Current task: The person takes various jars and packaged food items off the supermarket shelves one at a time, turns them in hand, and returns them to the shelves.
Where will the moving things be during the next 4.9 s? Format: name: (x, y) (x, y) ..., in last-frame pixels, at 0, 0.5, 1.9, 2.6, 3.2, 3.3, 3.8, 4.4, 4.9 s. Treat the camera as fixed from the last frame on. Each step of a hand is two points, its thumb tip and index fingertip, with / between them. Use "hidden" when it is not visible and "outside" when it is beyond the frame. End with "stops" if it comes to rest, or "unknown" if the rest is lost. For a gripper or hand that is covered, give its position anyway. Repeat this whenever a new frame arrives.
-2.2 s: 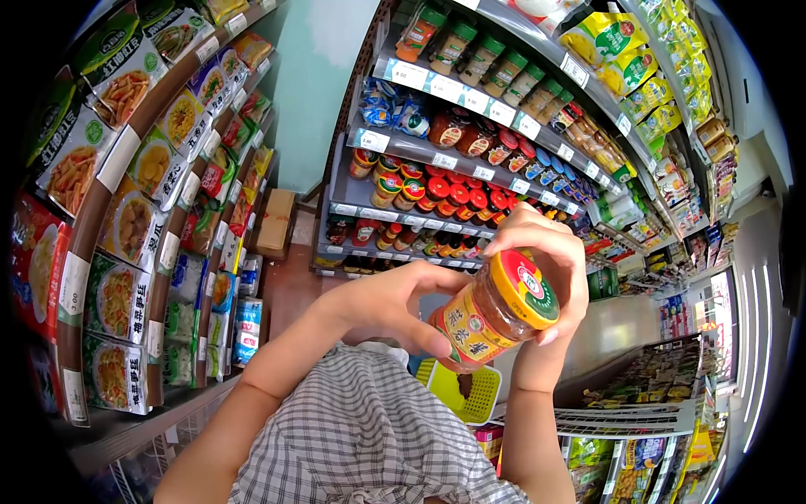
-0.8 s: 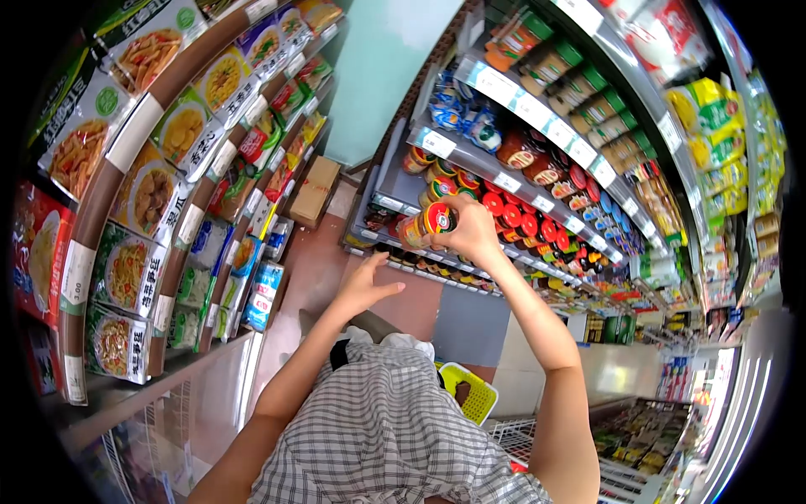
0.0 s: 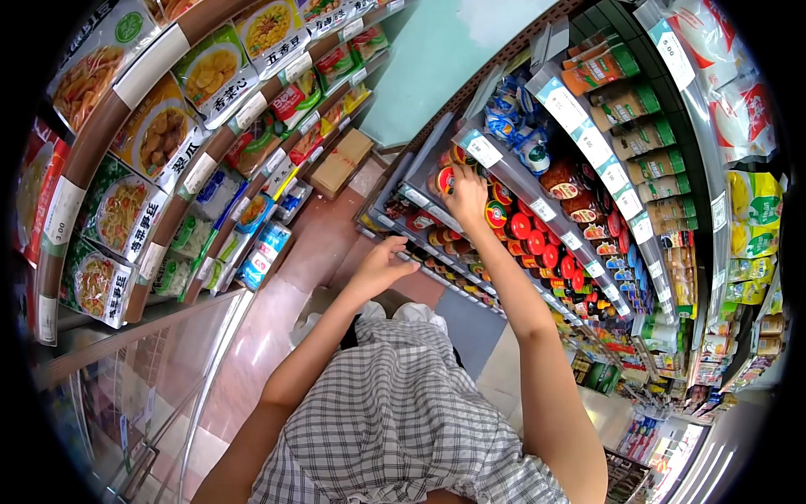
peanut butter jar with red-green lid: (468, 207) (468, 207) (479, 204) (530, 281) (578, 418) (567, 441) (524, 493) (570, 489) (586, 487)
left hand: (417, 266)/(406, 239) (409, 264)/(401, 240) (413, 273)/(412, 254) (478, 293)/(485, 237) (508, 411)/(518, 341) (498, 430)/(512, 359) (469, 487)/(489, 419) (512, 460)/(571, 426) (534, 470)/(573, 440)
right hand: (443, 192)/(454, 162) (449, 191)/(453, 155) (465, 207)/(480, 186) (512, 263)/(521, 234) (583, 380)/(560, 325) (577, 404)/(555, 340) (530, 462)/(533, 393) (530, 474)/(588, 455) (550, 483)/(601, 468)

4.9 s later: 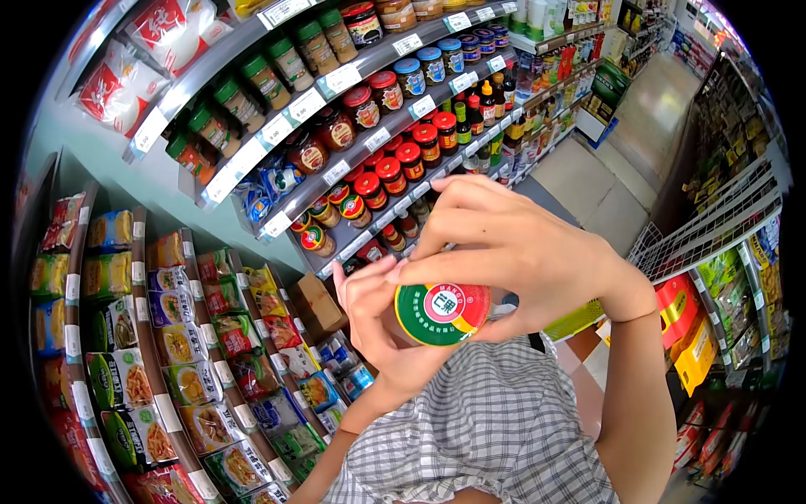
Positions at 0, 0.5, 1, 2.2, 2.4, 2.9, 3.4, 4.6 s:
peanut butter jar with red-green lid: (442, 302) (416, 286) (423, 290) (421, 302) (421, 302) (423, 304) (423, 296) (436, 234)
left hand: (483, 315)/(402, 279) (445, 282)/(365, 289) (435, 274)/(370, 290) (408, 300)/(369, 300) (447, 290)/(369, 301) (448, 292)/(373, 305) (434, 288)/(376, 303) (465, 278)/(402, 237)
right hand: (472, 322)/(398, 278) (429, 324)/(410, 229) (438, 318)/(406, 235) (437, 332)/(401, 249) (437, 332)/(401, 250) (442, 327)/(411, 260) (440, 339)/(415, 246) (430, 225)/(441, 193)

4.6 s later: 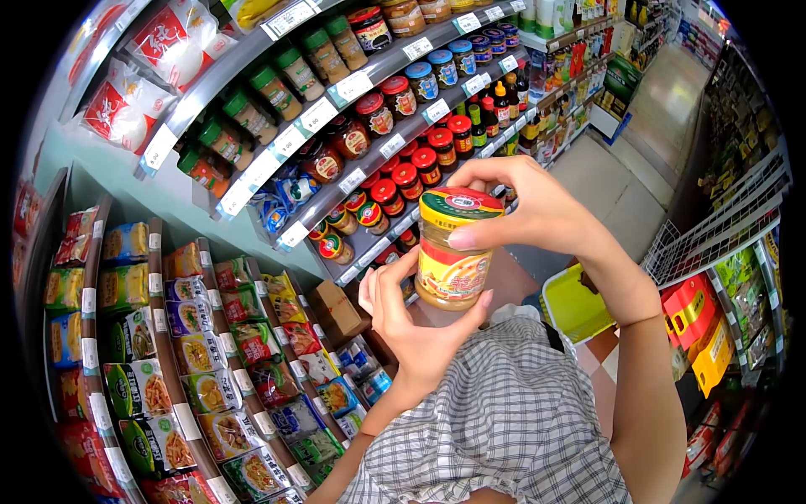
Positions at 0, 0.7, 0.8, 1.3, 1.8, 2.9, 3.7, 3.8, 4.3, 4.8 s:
peanut butter jar with red-green lid: (455, 249) (436, 239) (430, 236) (364, 248) (351, 241) (346, 236) stops
left hand: (485, 292)/(420, 254) (455, 275)/(414, 242) (449, 275)/(403, 245) (388, 279)/(387, 262) (368, 263)/(362, 246) (367, 263)/(366, 254) (369, 258)/(372, 247) (374, 254)/(373, 247) (379, 222)/(356, 209) (383, 218)/(358, 205)
right hand: (448, 244)/(459, 207) (442, 240)/(443, 202) (433, 243)/(424, 201) (368, 258)/(354, 233) (360, 245)/(340, 228) (350, 239)/(324, 216) (374, 224)/(367, 208) (393, 227)/(387, 210) (448, 238)/(448, 221) (461, 244)/(463, 229)

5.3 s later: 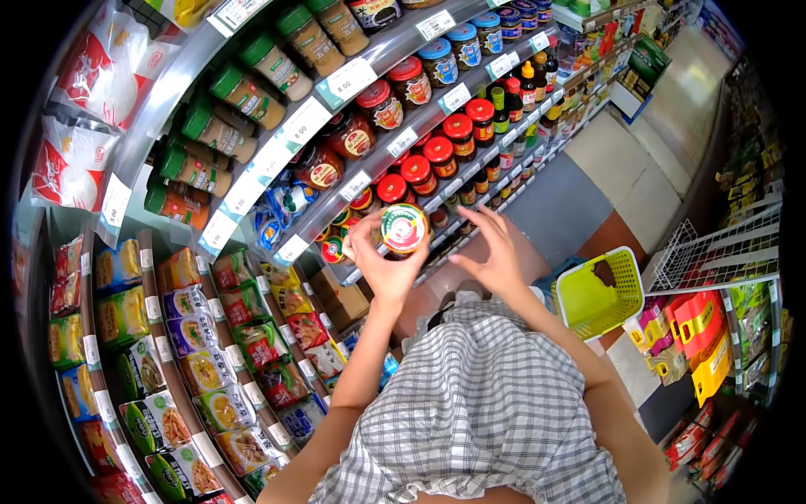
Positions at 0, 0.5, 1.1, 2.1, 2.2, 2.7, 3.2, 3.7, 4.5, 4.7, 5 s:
dark shacha sauce jar with red-green lid: (404, 231) (557, 277) (619, 369) (635, 388) (635, 388) (631, 379) (570, 334) (582, 334) (569, 335) (568, 339) (570, 346)
left hand: (424, 238)/(377, 219) (572, 304)/(529, 251) (602, 402)/(648, 327) (622, 405)/(646, 358) (621, 406)/(645, 358) (617, 399)/(638, 349) (592, 321)/(528, 270) (579, 323)/(542, 222) (588, 303)/(520, 254) (587, 308)/(522, 258) (590, 339)/(516, 271)
right hand: (455, 258)/(462, 213) (523, 284)/(561, 228) (578, 351)/(617, 304) (586, 364)/(642, 318) (586, 365)/(642, 317) (582, 357)/(635, 312) (547, 378)/(574, 285) (586, 366)/(559, 287) (552, 374)/(562, 290) (550, 379)/(561, 297) (557, 385)/(581, 289)

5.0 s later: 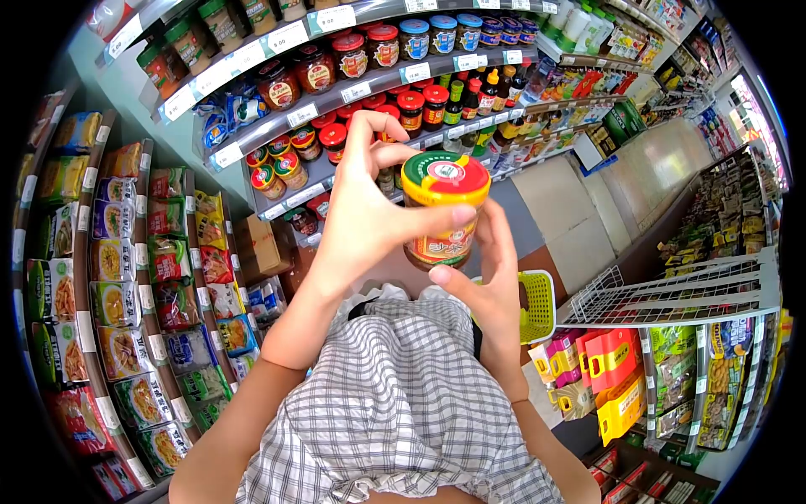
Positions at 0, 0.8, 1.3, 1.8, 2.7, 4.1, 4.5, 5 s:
dark shacha sauce jar with red-green lid: (442, 212) (386, 207) (313, 170) (292, 179) (304, 160) (308, 161) (307, 146) (307, 146)
left hand: (465, 214)/(402, 138) (410, 225)/(352, 171) (338, 199)/(278, 150) (322, 201)/(269, 169) (299, 221)/(267, 200) (295, 217)/(271, 200) (323, 187)/(306, 168) (344, 145)/(322, 130)
right hand: (428, 270)/(467, 188) (374, 250)/(392, 154) (296, 164)/(346, 133) (305, 192)/(282, 153) (319, 166)/(300, 144) (317, 164)/(300, 146) (335, 169)/(340, 139) (395, 206)/(411, 183)

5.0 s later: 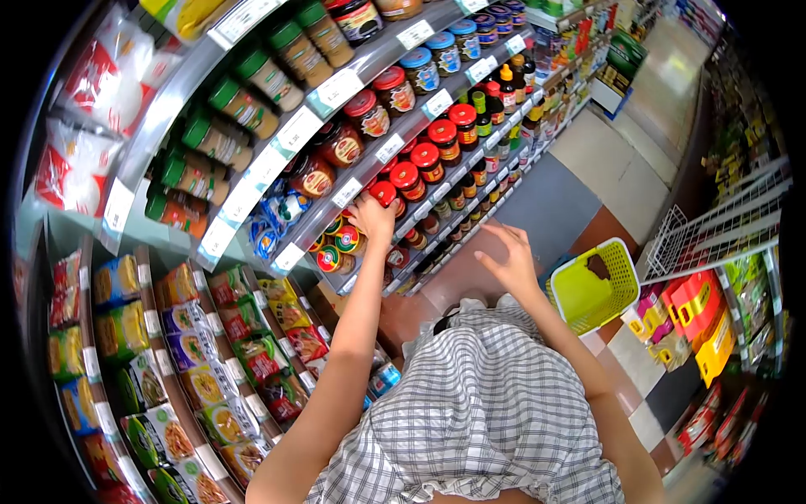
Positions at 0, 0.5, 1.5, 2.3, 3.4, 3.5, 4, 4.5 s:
chili sauce jar with red lid and red label: (385, 199) (391, 199) (462, 206) (489, 221) (466, 234) (465, 237) (489, 231) (484, 223)
left hand: (396, 201)/(368, 194) (400, 204)/(373, 196) (478, 247)/(449, 182) (497, 257)/(484, 177) (401, 196)/(480, 157) (400, 197)/(485, 154) (448, 203)/(477, 166) (487, 216)/(472, 169)
right hand: (478, 256)/(485, 228) (484, 259)/(491, 231) (463, 270)/(475, 203) (477, 278)/(484, 207) (520, 276)/(467, 248) (519, 279)/(473, 247) (526, 284)/(482, 240) (507, 280)/(482, 235)

